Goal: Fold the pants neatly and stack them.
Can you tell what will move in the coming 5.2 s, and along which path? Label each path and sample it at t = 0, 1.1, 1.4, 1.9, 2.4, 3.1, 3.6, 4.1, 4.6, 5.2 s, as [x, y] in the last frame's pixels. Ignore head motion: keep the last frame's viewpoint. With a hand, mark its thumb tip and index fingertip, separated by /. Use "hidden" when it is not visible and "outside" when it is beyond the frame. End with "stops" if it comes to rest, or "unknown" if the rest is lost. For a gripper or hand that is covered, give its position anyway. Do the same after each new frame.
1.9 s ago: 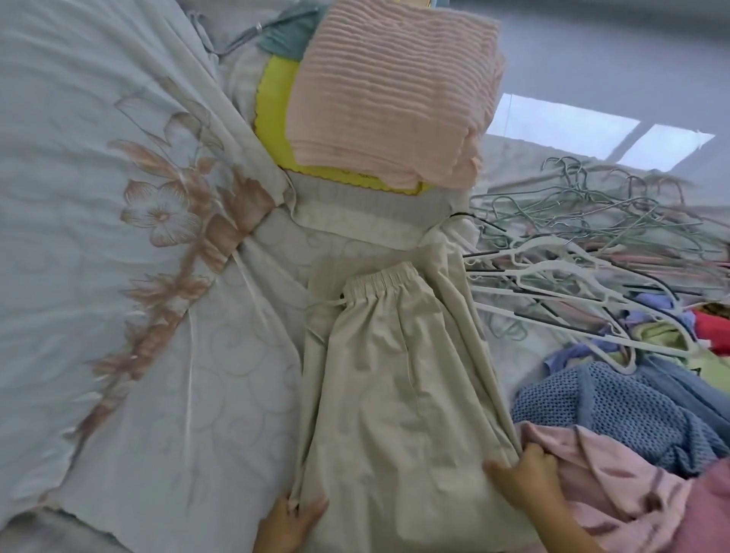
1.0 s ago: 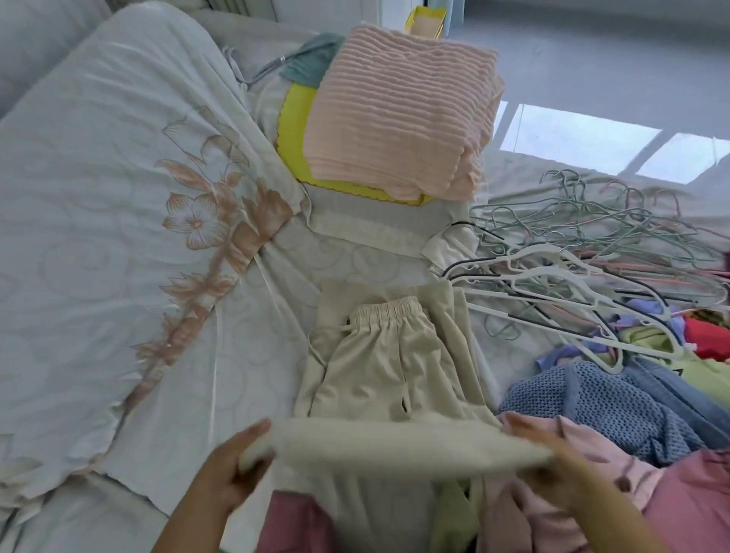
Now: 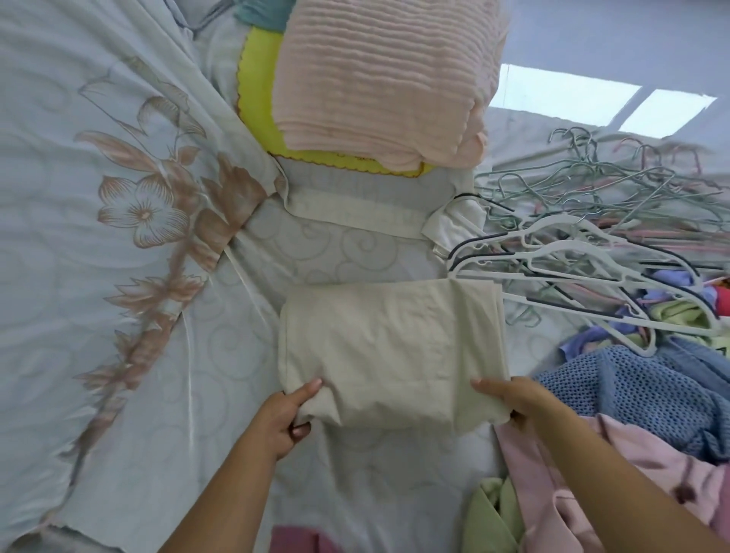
beige pants: [394, 353] outside outside outside outside stops
dark rose pants: [302, 540] [302, 540] [302, 540] [302, 540] [302, 540] outside outside hidden hidden hidden
left hand: [323, 385]/[318, 389] outside outside outside outside outside unknown
right hand: [469, 383]/[478, 392] outside outside outside outside outside unknown

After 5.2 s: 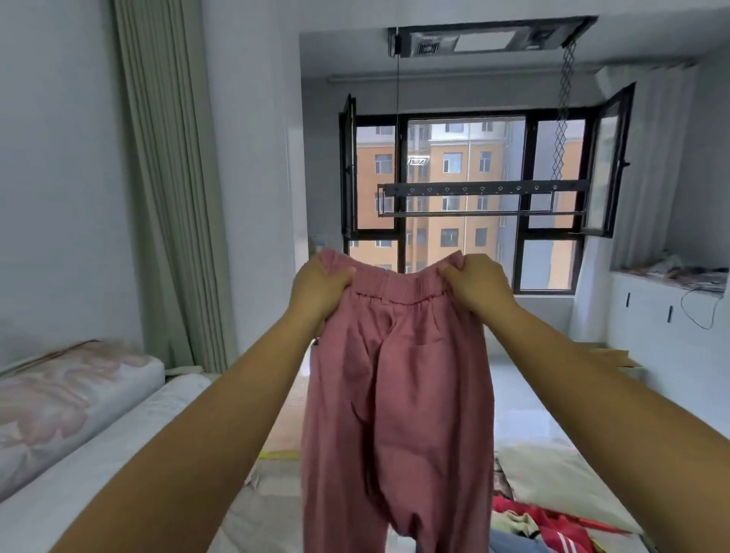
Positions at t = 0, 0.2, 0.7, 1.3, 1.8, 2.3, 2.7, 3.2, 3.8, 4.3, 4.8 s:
dark rose pants: [399, 410] [403, 407] [377, 403] [372, 408] [399, 415] [420, 401] [421, 411] [365, 421] [345, 405] [351, 516] [331, 512]
left hand: [350, 269]/[351, 267] [365, 261]/[377, 263] [283, 254]/[282, 244] [398, 265]/[387, 243] [394, 276]/[397, 235] [339, 328]/[360, 367] [371, 350]/[369, 355] [348, 416]/[334, 404] [296, 365]/[304, 367] [298, 412]/[306, 415] [289, 427]/[289, 430]
right hand: [444, 260]/[447, 282] [417, 266]/[420, 269] [446, 259]/[454, 251] [396, 208]/[378, 230] [381, 244]/[394, 256] [461, 201]/[460, 204] [494, 213]/[485, 213] [481, 241]/[467, 235] [393, 258]/[388, 272] [373, 409]/[371, 410] [362, 430]/[368, 434]

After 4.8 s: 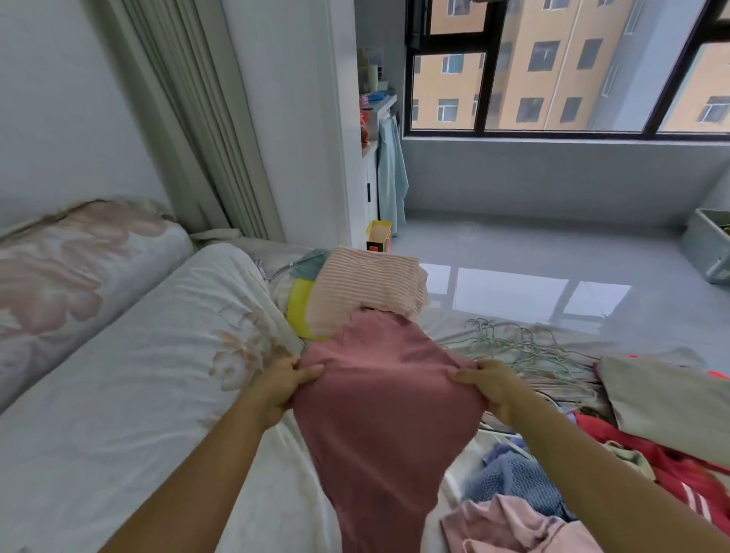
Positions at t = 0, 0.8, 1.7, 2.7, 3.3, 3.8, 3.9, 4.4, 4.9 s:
dark rose pants: [388, 416] [352, 340] [372, 538] [367, 449] [370, 456] [379, 493] [390, 491] outside outside
left hand: [329, 369]/[330, 365] [271, 275]/[282, 281] outside [373, 458]/[363, 444] [340, 458]/[328, 464] [338, 481]/[337, 495] [359, 470]/[353, 488] [571, 549]/outside [658, 464]/[668, 470]
right hand: [443, 379]/[450, 380] [417, 291]/[414, 271] outside [380, 439]/[386, 431] [409, 465]/[420, 468] [420, 488]/[418, 495] [435, 487]/[432, 492] outside outside

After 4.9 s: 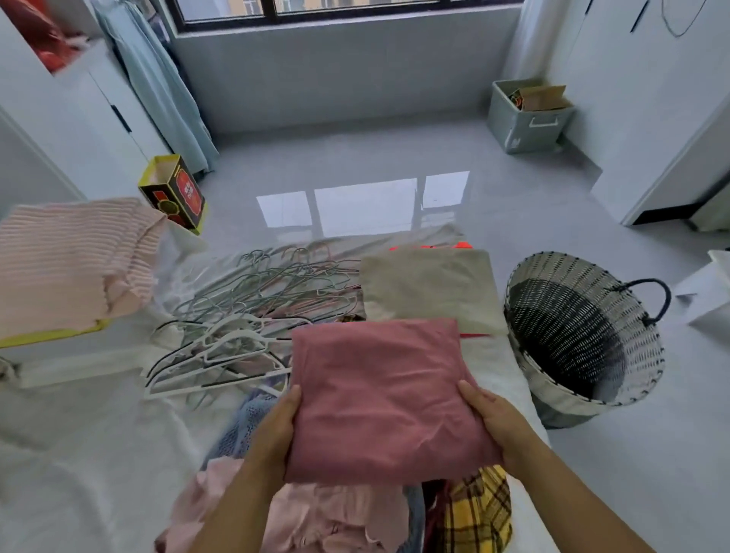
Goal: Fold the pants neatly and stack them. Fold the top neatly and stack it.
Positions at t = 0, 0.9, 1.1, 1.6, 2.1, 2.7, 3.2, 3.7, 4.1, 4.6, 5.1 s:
dark rose pants: [386, 401] [431, 286] [440, 284] stops
light pink long-sleeve top: [308, 513] [308, 513] [308, 513] [267, 502] [239, 536] hidden hidden hidden hidden hidden hidden
left hand: [303, 385]/[317, 386] [398, 292]/[387, 288] [383, 336]/[382, 330] [252, 489]/[234, 465] [233, 474]/[234, 482] outside unknown
right hand: [454, 382]/[445, 390] [467, 279]/[470, 274] [462, 279]/[462, 280] [318, 467]/[327, 453] [361, 487]/[360, 490] [386, 469]/[375, 486] unknown

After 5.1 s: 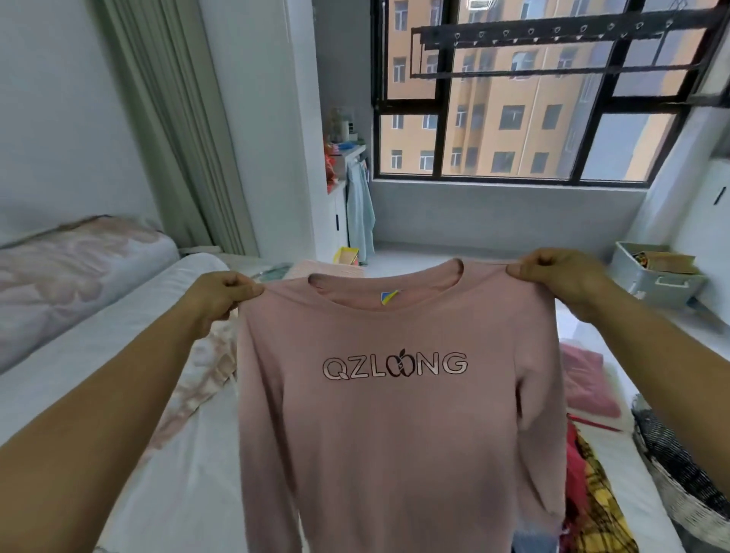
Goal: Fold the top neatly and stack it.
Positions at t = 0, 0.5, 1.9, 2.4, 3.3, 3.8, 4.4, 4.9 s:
light pink long-sleeve top: [399, 416] [301, 306] [318, 436] [320, 442] [330, 427] [337, 432] [341, 419] [343, 429]
left hand: [263, 289]/[257, 294] [213, 248]/[209, 249] [246, 524]/[247, 523] [255, 478]/[249, 483] [298, 464]/[299, 468] [283, 402]/[270, 407] [326, 395]/[326, 393] [299, 516]/[289, 493]
right hand: [505, 271]/[515, 273] [380, 229]/[387, 232] [374, 483]/[371, 485] [371, 469]/[372, 462] [356, 428]/[350, 437] [321, 459]/[326, 449] [361, 409]/[360, 410] [389, 406]/[390, 401]

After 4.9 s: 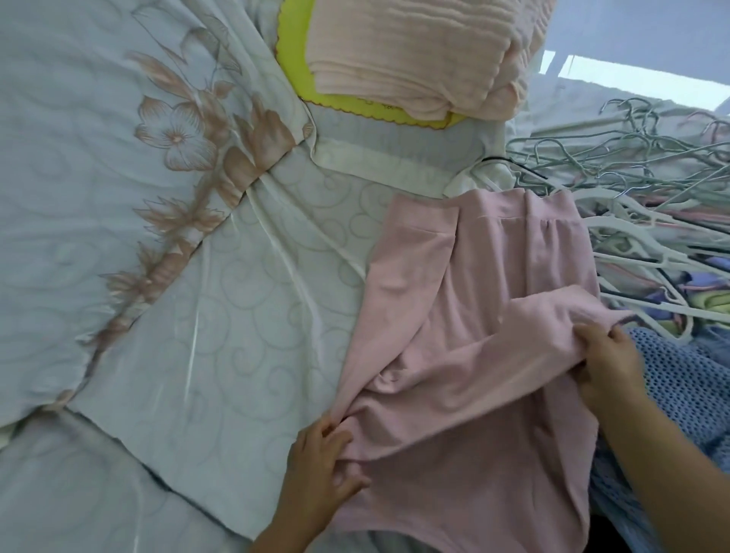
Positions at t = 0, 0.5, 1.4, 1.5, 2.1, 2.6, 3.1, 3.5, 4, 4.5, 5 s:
light pink long-sleeve top: [473, 371] [479, 383] [471, 362] [472, 363] [468, 382] [468, 383] [441, 371] [426, 373] [415, 370] [416, 379] [404, 389]
left hand: [373, 490]/[354, 441] [364, 507]/[373, 506] [355, 480]/[351, 489] [354, 483]/[348, 491] [341, 497]/[327, 501] [558, 492]/[549, 496] [456, 441]/[460, 434] [403, 390]/[397, 407] [370, 442]/[349, 440] [379, 341]/[358, 341] [319, 326]/[331, 328]
right hand: [578, 322]/[578, 306] [682, 263]/[697, 259] [437, 404]/[437, 368] [442, 420]/[440, 374] [460, 474]/[455, 461] [602, 378]/[597, 392] [428, 360]/[418, 361] [533, 258]/[533, 271] [474, 234]/[480, 226] [440, 536]/[450, 493] [489, 521]/[493, 550]

